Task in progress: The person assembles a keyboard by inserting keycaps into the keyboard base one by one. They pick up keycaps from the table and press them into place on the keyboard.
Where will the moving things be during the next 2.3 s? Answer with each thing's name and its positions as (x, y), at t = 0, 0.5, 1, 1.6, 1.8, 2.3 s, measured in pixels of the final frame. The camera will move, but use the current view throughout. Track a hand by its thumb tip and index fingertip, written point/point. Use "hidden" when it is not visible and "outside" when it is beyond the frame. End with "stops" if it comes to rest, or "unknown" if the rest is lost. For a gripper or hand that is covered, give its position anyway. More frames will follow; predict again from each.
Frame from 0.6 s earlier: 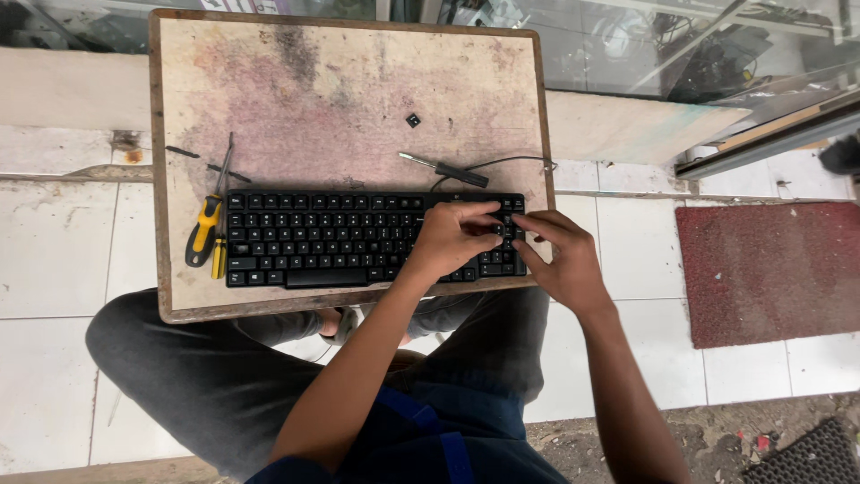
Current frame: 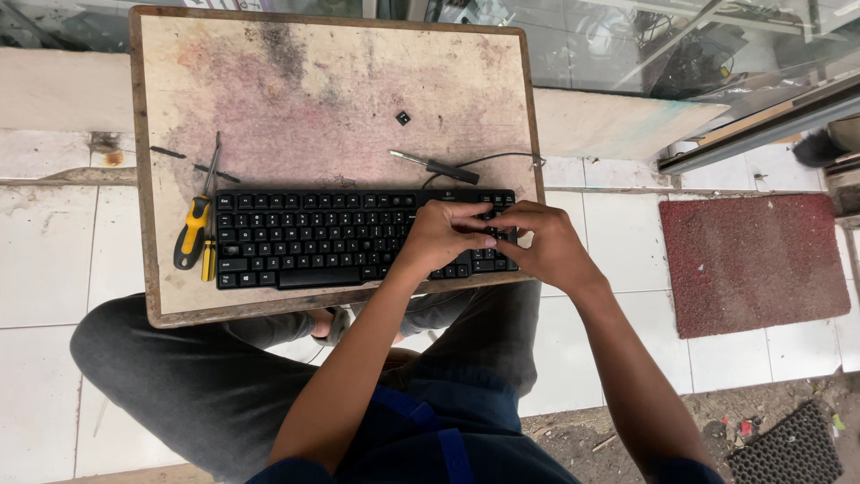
left hand: (496, 240)/(489, 202) (456, 197)/(461, 180) (479, 217)/(474, 214) (486, 224)/(478, 224) (483, 224)/(477, 227) (410, 134)/(404, 111)

